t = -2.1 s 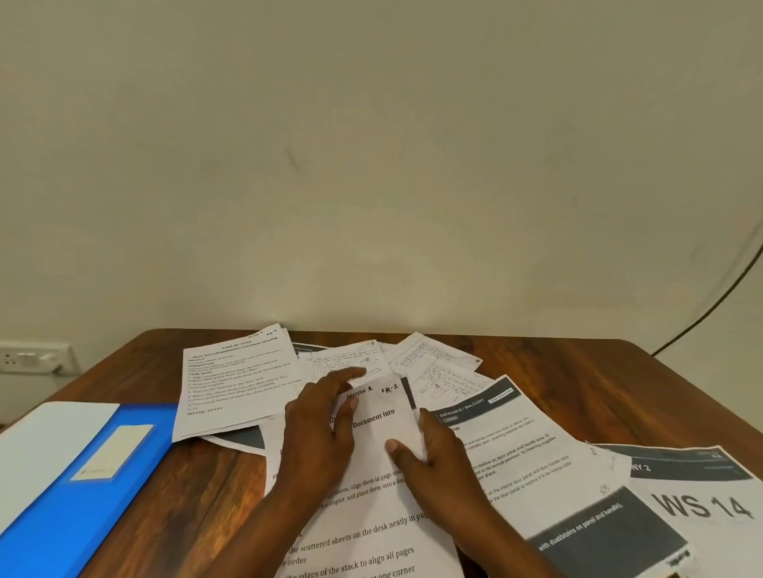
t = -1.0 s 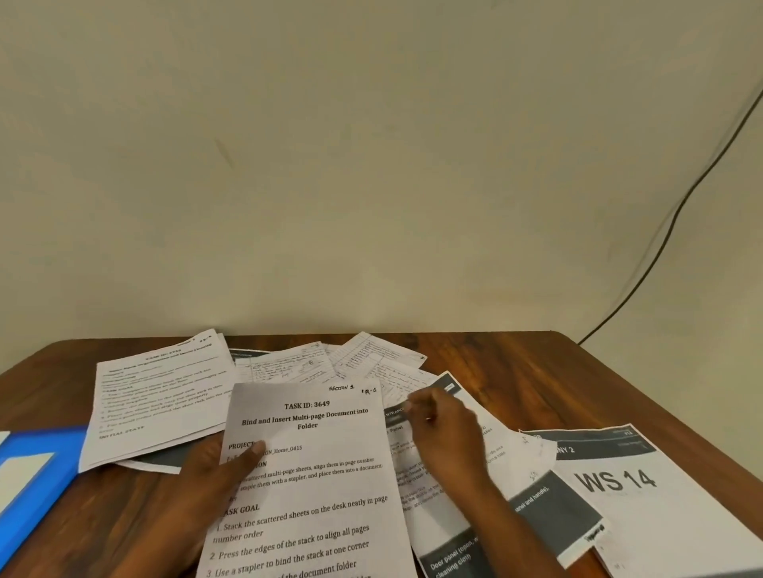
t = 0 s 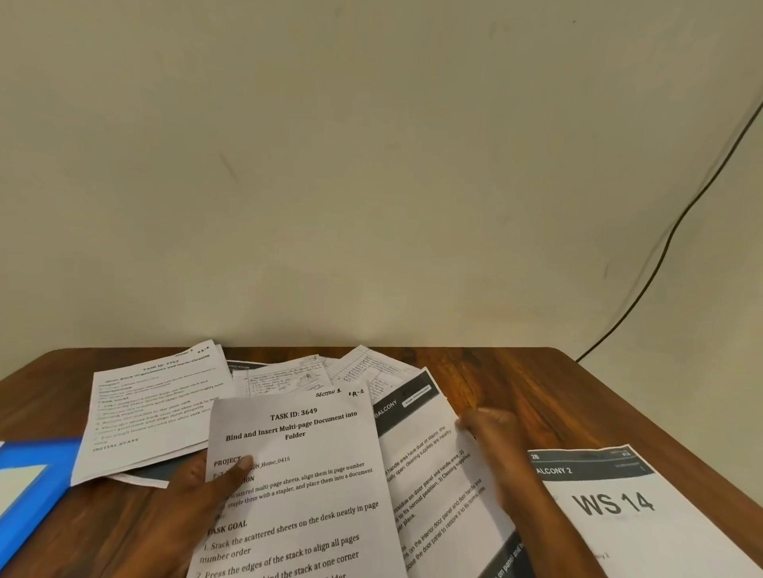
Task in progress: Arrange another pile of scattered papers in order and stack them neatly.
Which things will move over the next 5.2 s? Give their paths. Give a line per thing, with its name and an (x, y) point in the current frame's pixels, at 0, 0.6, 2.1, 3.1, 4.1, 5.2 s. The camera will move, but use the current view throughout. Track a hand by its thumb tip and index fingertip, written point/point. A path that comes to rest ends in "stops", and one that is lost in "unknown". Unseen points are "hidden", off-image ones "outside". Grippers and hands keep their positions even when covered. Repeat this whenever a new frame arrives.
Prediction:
stack of printed sheets headed Task ID 3649: (298, 495) (299, 495) (301, 490) (292, 492) (85, 533) (86, 538)
printed sheet headed Task ID 2723: (153, 409) (153, 409) (153, 409) (153, 409) (135, 401) (196, 493)
loose handwritten sheets: (334, 372) (334, 372) (334, 372) (334, 372) (334, 372) (288, 440)
left hand: (254, 460)/(257, 461) (254, 461)/(259, 457) (259, 458)/(252, 439) (248, 471)/(254, 458) (11, 509)/(19, 501) (4, 515)/(7, 507)
right hand: (457, 421)/(457, 431) (441, 416)/(438, 418) (361, 454)/(359, 449) (347, 480)/(345, 459) (171, 448)/(196, 407) (251, 550)/(232, 546)

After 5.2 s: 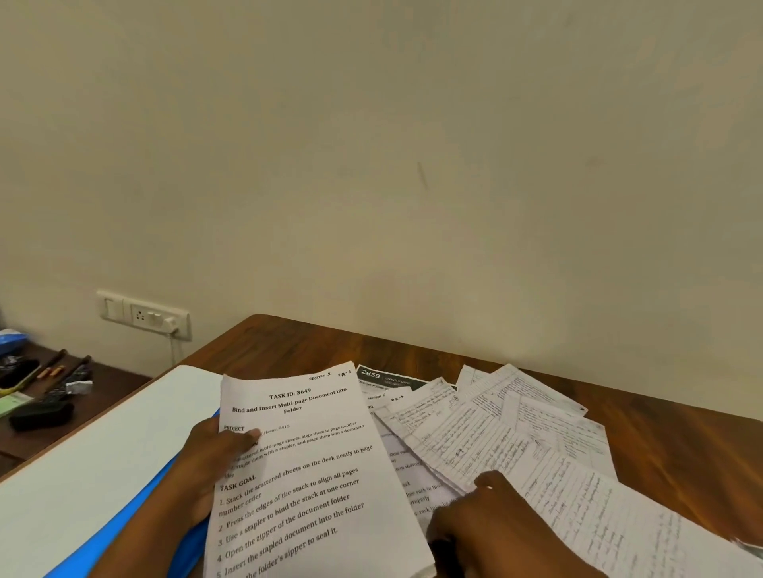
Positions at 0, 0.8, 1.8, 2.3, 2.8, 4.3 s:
stack of printed sheets headed Task ID 3649: (308, 477) (307, 490) (308, 489) (302, 496) stops
printed sheet headed Task ID 2723: (403, 471) (431, 518) (429, 504) (464, 534) (452, 523) (462, 519)
loose handwritten sheets: (525, 453) (540, 456) (581, 452) stops
right hand: (448, 541)/(426, 531) (439, 497)/(454, 462) (434, 503)/(456, 482) (496, 527)/(520, 514) (475, 491)/(493, 478) (505, 498)/(515, 500)

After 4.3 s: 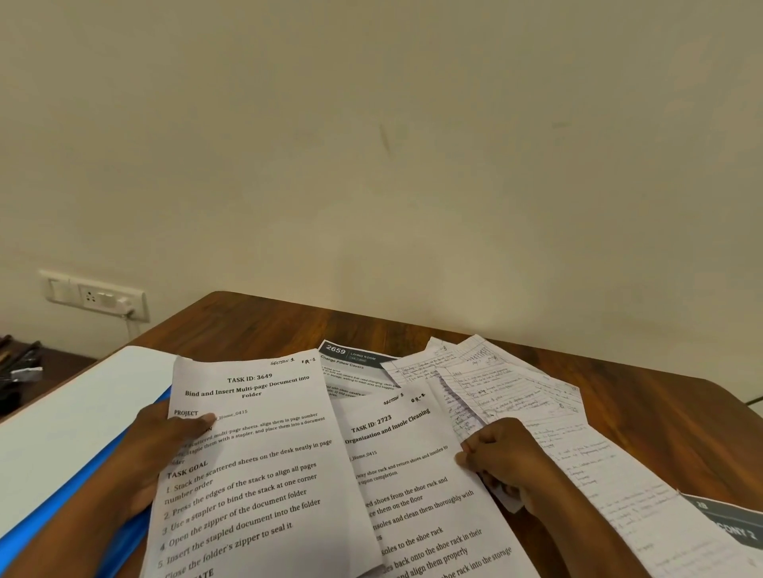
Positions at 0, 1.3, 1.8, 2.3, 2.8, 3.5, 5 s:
stack of printed sheets headed Task ID 3649: (256, 471) (256, 456) (257, 464) (257, 456) (258, 459) (256, 447) (378, 547)
printed sheet headed Task ID 2723: (417, 489) (448, 490) stops
2659 living room sheet with dark bands: (355, 372) (359, 404) (356, 434) (358, 418) (357, 407) (419, 308) outside
left hand: (214, 424)/(217, 414) (216, 424)/(217, 418) (216, 420)/(219, 416) (215, 422)/(218, 416) (214, 424)/(219, 419) (215, 422)/(215, 415) (341, 476)/(337, 463)
right hand: (463, 465)/(473, 467) (352, 410)/(359, 413) (367, 418)/(397, 391) (398, 394)/(396, 413) (402, 389)/(400, 408) (496, 283)/(491, 294) (543, 504)/(539, 481)

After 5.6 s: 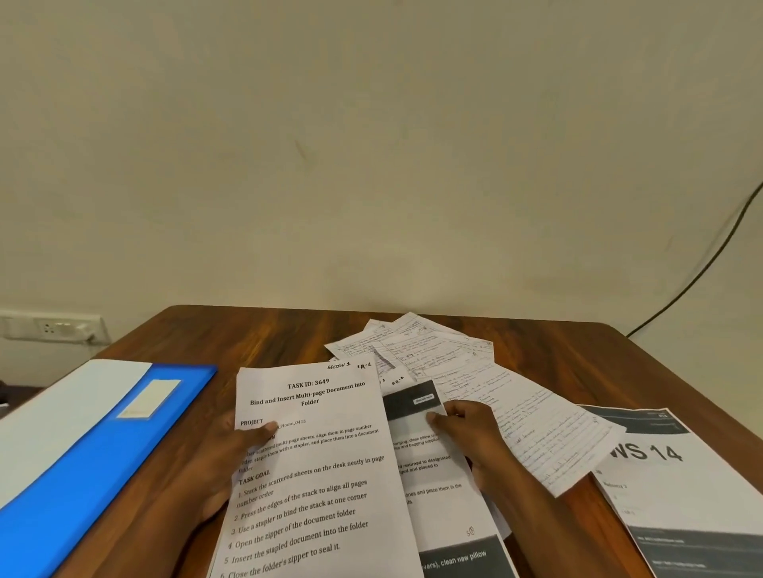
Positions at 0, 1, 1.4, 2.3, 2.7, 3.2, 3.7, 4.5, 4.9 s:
stack of printed sheets headed Task ID 3649: (314, 474) (312, 465) (321, 459) (347, 454) (356, 457) (262, 447) stops
printed sheet headed Task ID 2723: (396, 381) (396, 381) (396, 381) (396, 381) (395, 410) (394, 459) (387, 445) (362, 446) (350, 427)
2659 living room sheet with dark bands: (435, 483) (427, 467) (426, 457) (424, 447) hidden hidden hidden hidden hidden
left hand: (282, 430)/(284, 415) (278, 431)/(281, 424) (289, 424)/(287, 412) (310, 413)/(304, 385) (323, 431)/(319, 411) (239, 395)/(241, 389) (234, 411)/(235, 406) stops
right hand: (428, 415)/(431, 424) (433, 394)/(428, 389) (429, 390)/(427, 378) (398, 417)/(395, 419) (407, 421)/(393, 410) (407, 423)/(408, 421) (384, 399)/(409, 376) (363, 410)/(385, 391) (373, 387)/(386, 391)

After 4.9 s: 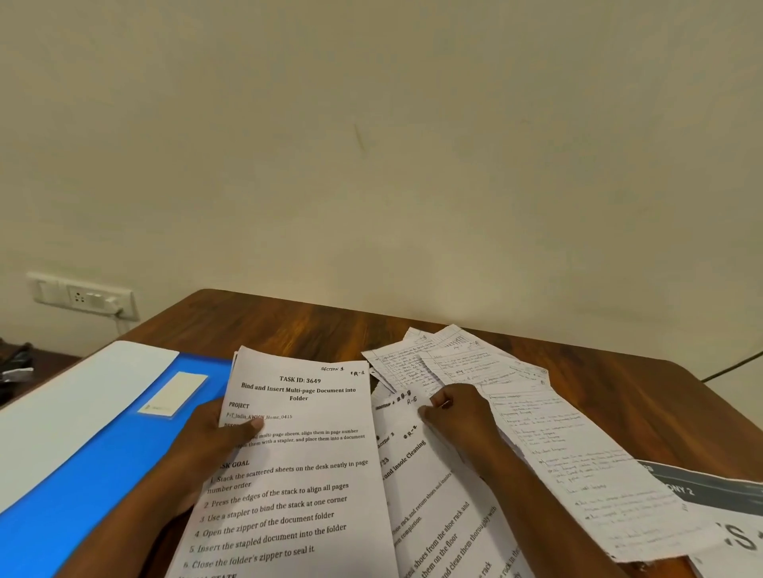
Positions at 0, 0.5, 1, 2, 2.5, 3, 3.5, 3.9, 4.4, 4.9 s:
stack of printed sheets headed Task ID 3649: (292, 471) (305, 464) (303, 462) (306, 459) (309, 462) (335, 462) (360, 460) (364, 465) (367, 467) (370, 460)
white blinkit sheet: (403, 408) (430, 383) (526, 385) (449, 479) (436, 482) (447, 470) (460, 472) (458, 476) hidden hidden
left hand: (264, 422)/(265, 412) (268, 421)/(269, 408) (266, 419)/(270, 408) (272, 418)/(273, 405) (274, 421)/(277, 406) (301, 418)/(300, 398) (321, 431)/(324, 417) (325, 433)/(330, 417) (330, 430)/(334, 410) (340, 422)/(305, 396)
right hand: (419, 411)/(434, 419) (470, 356)/(470, 363) (570, 288)/(557, 278) (477, 397)/(478, 404) (448, 413)/(448, 423) (445, 400)/(439, 404) (447, 397)/(445, 398) (442, 378)/(433, 387) (430, 402)/(428, 397) (438, 395)/(435, 389)

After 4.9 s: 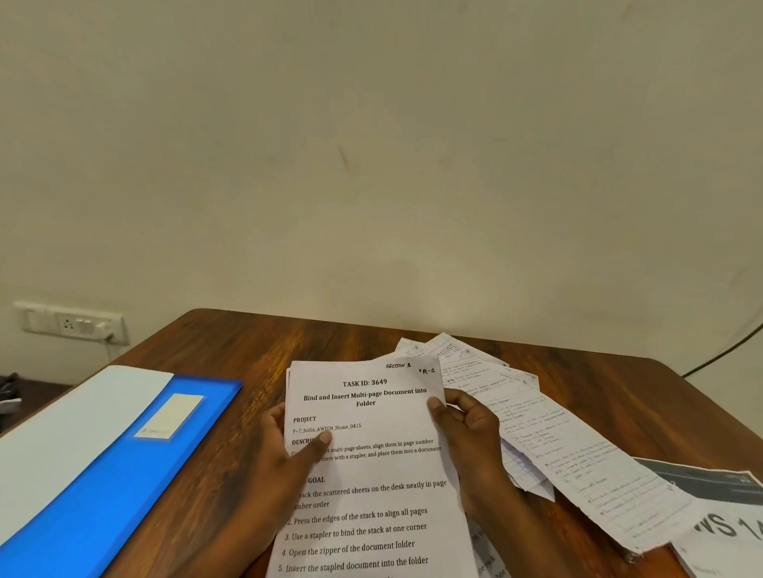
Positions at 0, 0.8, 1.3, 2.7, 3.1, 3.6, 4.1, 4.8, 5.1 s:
stack of printed sheets headed Task ID 3649: (367, 471) (347, 487) (315, 494) (333, 486) (340, 488) (346, 488) (355, 483) (372, 465) (370, 463)
printed sheet headed Task ID 2723: (489, 558) (489, 558) (446, 529) (439, 506) (446, 540) (450, 556) hidden hidden hidden
left hand: (336, 435)/(301, 412) (311, 437)/(312, 436) (288, 430)/(286, 427) (301, 437)/(304, 438) (307, 442)/(312, 443) (309, 439)/(314, 437) (315, 443)/(304, 410) (344, 487)/(340, 442) (351, 469)/(335, 432)
right hand: (429, 403)/(427, 398) (423, 421)/(416, 414) (417, 442)/(432, 418) (439, 413)/(438, 402) (427, 414)/(419, 399) (404, 429)/(411, 408) (400, 439)/(399, 423) (416, 420)/(420, 402) (409, 440)/(410, 424)

